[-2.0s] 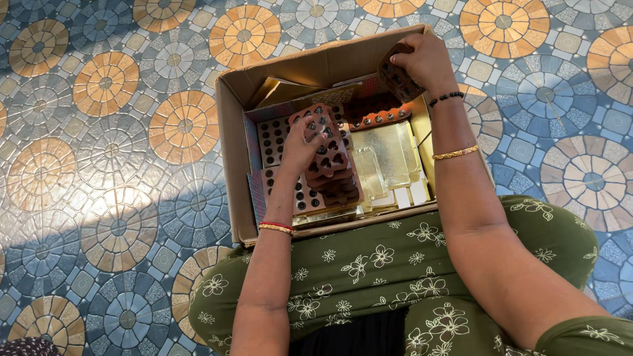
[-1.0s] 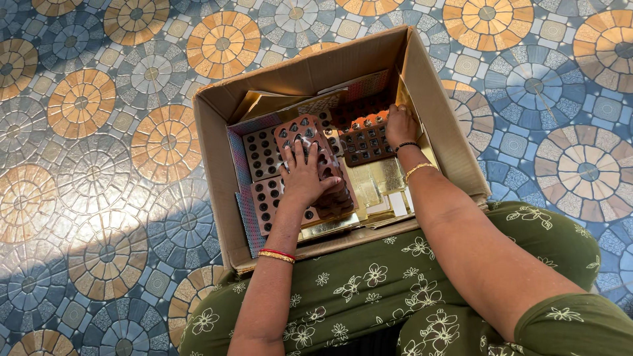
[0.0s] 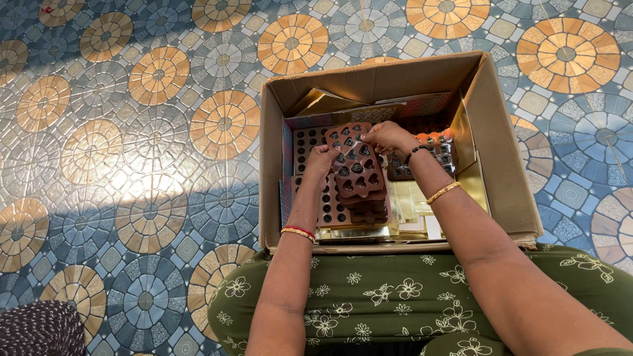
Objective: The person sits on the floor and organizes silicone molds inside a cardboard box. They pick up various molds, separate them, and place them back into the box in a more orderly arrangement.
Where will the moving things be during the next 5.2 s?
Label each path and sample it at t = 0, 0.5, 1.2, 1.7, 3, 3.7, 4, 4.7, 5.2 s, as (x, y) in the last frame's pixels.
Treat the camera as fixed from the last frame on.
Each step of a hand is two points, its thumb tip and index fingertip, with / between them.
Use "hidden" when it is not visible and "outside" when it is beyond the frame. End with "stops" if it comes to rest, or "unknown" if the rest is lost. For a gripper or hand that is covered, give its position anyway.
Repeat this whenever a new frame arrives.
brown silicone mold with heart cavities: (354, 160) (353, 155) (335, 128) (335, 128) (339, 135) (336, 136) (338, 137) (323, 120) (347, 127)
left hand: (340, 148)/(339, 153) (333, 138)/(329, 136) (326, 119)/(317, 108) (336, 124)/(320, 108) (336, 122)/(330, 112) (328, 118)/(328, 112) (327, 119)/(328, 114) (294, 110)/(295, 100) (314, 140)/(310, 123)
right hand: (361, 136)/(369, 144) (362, 129)/(367, 132) (352, 117)/(343, 103) (350, 115)/(344, 104) (349, 106)/(343, 103) (344, 115)/(339, 108) (343, 114)/(339, 109) (355, 134)/(343, 119) (378, 102)/(376, 95)

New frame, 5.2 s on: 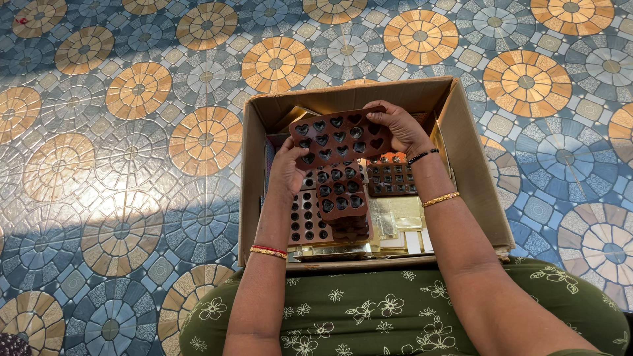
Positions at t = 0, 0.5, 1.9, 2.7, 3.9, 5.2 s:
brown silicone mold with heart cavities: (339, 138) (335, 140) (346, 162) (308, 144) (313, 151) (315, 151)
left hand: (306, 150)/(302, 134) (303, 144)/(301, 127) (349, 160)/(345, 146) (289, 133)/(292, 127) (299, 136)/(301, 131) (302, 135)/(303, 132)
right hand: (370, 116)/(368, 108) (356, 142)/(353, 125) (352, 142)/(346, 122) (390, 199)/(396, 203) (418, 249)/(421, 250) (375, 215)/(381, 210)

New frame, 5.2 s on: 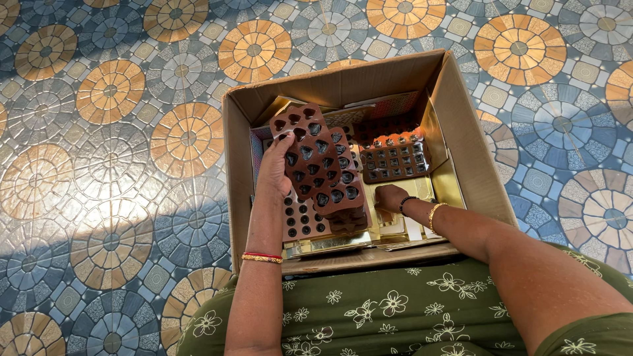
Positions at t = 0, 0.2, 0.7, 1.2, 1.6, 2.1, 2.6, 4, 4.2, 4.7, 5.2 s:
brown silicone mold with heart cavities: (307, 150) (309, 152) (306, 148) (314, 147) (315, 143) (311, 143) (304, 140) (321, 143) (316, 141) (315, 151) (307, 151)
small dark chocolate piece: hidden hidden hidden (428, 198) (428, 198) (428, 198) hidden (327, 138) (327, 137) (334, 115) hidden
left hand: (291, 136)/(292, 131) (295, 137)/(295, 131) (293, 136)/(294, 132) (301, 135)/(303, 133) (301, 131)/(304, 129) (298, 131)/(301, 130) (293, 129)/(294, 125) (311, 135)/(311, 123) (303, 133)/(305, 120) (295, 146)/(295, 127) (293, 147)/(294, 129)
right hand: (374, 206)/(380, 201) (366, 167)/(370, 170) (376, 210)/(377, 213) (371, 242)/(374, 242) (356, 239)/(379, 245) (365, 248)/(386, 241) (413, 218)/(416, 216) (339, 136)/(327, 126) (337, 132)/(325, 120) (351, 120)/(350, 97) (312, 154)/(314, 139)

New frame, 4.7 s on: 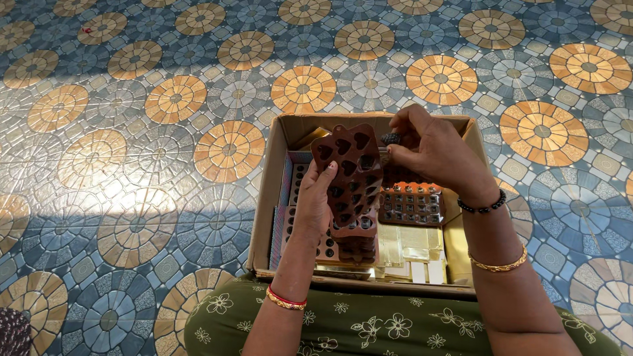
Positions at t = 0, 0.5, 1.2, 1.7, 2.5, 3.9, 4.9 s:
brown silicone mold with heart cavities: (350, 173) (344, 171) (346, 179) (357, 177) (358, 187) (397, 172) (407, 177)
left hand: (334, 165)/(336, 150) (333, 165)/(335, 151) (338, 168)/(336, 154) (353, 181)/(347, 160) (359, 185)/(357, 172) (352, 174)/(344, 159) (338, 193)/(325, 183)
right hand: (391, 150)/(393, 132) (348, 174)/(353, 161) (354, 170)/(353, 163) (362, 178)/(360, 130) (371, 184)/(362, 143) (408, 167)/(410, 161) (408, 176)/(408, 170)

